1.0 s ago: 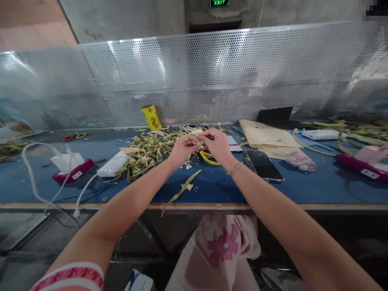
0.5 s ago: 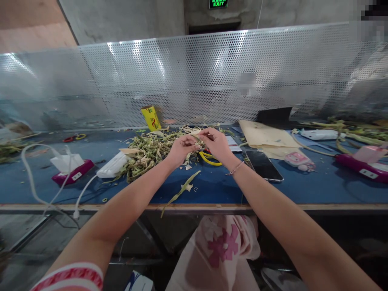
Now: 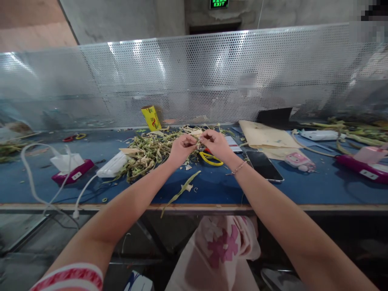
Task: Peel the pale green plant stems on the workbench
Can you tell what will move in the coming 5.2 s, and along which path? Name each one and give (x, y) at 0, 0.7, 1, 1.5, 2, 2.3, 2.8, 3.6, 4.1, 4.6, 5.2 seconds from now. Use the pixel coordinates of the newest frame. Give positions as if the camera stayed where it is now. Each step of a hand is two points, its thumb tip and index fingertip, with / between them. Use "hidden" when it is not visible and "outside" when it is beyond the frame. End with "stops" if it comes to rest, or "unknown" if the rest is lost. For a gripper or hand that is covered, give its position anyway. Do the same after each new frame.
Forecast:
left hand: (202, 147)/(194, 143) (202, 149)/(196, 145) (202, 147)/(194, 145) (202, 148)/(190, 143) (201, 150)/(192, 143) (202, 153)/(196, 146) (196, 141)/(188, 139) (195, 141)/(193, 141) (199, 144)/(193, 144) (200, 145)/(196, 143) (198, 141)/(195, 141)
right hand: (200, 139)/(202, 142) (200, 138)/(198, 139) (198, 141)/(197, 142) (198, 141)/(198, 144) (196, 144)/(196, 147) (197, 147)/(198, 149) (197, 144)/(202, 143) (198, 141)/(196, 143) stops

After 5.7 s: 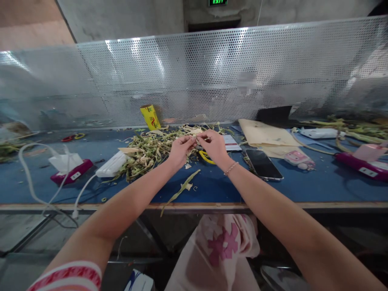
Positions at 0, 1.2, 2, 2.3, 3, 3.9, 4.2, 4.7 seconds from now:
right hand: (198, 138)/(195, 139) (197, 140)/(193, 142) (195, 143)/(191, 132) (196, 140)/(194, 136) (198, 138)/(195, 139) (197, 134)/(197, 137) (196, 136)/(202, 144) (197, 141)/(206, 148)

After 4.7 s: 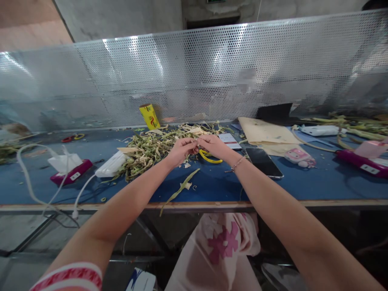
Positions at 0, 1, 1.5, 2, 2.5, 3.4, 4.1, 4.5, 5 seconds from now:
small pale green stem piece: (197, 142) (196, 141) (199, 141) (199, 141) (201, 139) (219, 132) stops
left hand: (198, 143)/(198, 146) (195, 142)/(195, 143) (196, 143)/(196, 142) (191, 139)/(194, 143) (188, 138)/(190, 141) (181, 147)/(185, 145) (180, 145)/(181, 149) (204, 147)/(201, 148) (197, 124)/(193, 127)
right hand: (196, 140)/(205, 147) (198, 138)/(206, 146) (200, 133)/(208, 143) (201, 135)/(209, 144) (203, 136)/(211, 144) (218, 121)/(223, 132) (216, 123)/(222, 133) stops

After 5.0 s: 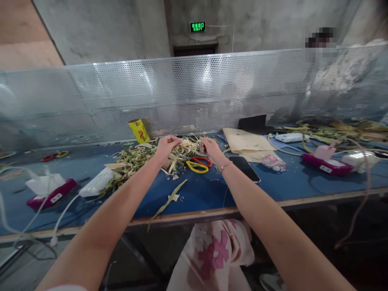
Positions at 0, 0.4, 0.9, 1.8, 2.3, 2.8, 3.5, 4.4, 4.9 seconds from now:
small pale green stem piece: (201, 145) (190, 152) (196, 144) (208, 140) (211, 144) (212, 143) (187, 148) (179, 150) (182, 152)
left hand: (182, 139)/(180, 142) (180, 149)/(177, 151) (169, 151)/(166, 152) (150, 142)/(145, 147) (155, 152)/(152, 151) unknown
right hand: (199, 137)/(204, 145) (191, 146)/(190, 147) (201, 138)/(200, 140) (213, 136)/(211, 137) (216, 137)/(216, 139) (212, 139)/(211, 144) (186, 148)/(191, 155) (181, 153)/(188, 159) (183, 151)/(187, 158)

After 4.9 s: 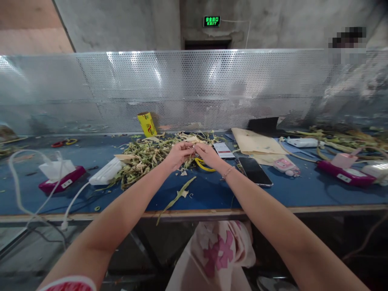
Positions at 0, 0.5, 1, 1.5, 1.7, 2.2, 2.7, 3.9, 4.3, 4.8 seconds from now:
left hand: (196, 150)/(193, 146) (194, 151)/(193, 148) (197, 149)/(194, 147) (193, 147)/(190, 144) (191, 147)/(189, 143) (190, 148)/(187, 144) (193, 154)/(191, 148) (194, 147)/(183, 143) (193, 147)/(183, 144) (196, 149)/(185, 147)
right hand: (194, 146)/(198, 154) (192, 148)/(195, 155) (195, 146)/(197, 153) (195, 149)/(196, 153) (197, 153)/(193, 154) (199, 156)/(198, 153) (198, 149)/(197, 150) (195, 149)/(193, 150) stops

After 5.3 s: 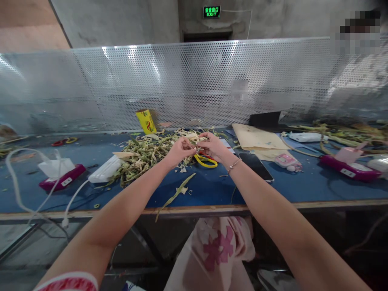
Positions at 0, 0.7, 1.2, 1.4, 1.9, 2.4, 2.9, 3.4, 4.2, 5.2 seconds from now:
left hand: (197, 151)/(188, 145) (191, 142)/(181, 141) (195, 148)/(185, 144) (197, 151)/(188, 145) (193, 144)/(190, 140) (193, 144)/(192, 142) (192, 143)/(190, 143) (194, 145)/(192, 144) stops
right hand: (196, 143)/(198, 139) (194, 145)/(194, 146) (195, 143)/(194, 145) (197, 142)/(196, 141) (193, 145)/(193, 145) (194, 144)/(193, 142) (194, 143)/(194, 140) (194, 144)/(196, 141) (196, 143)/(193, 141) (198, 144)/(197, 144)

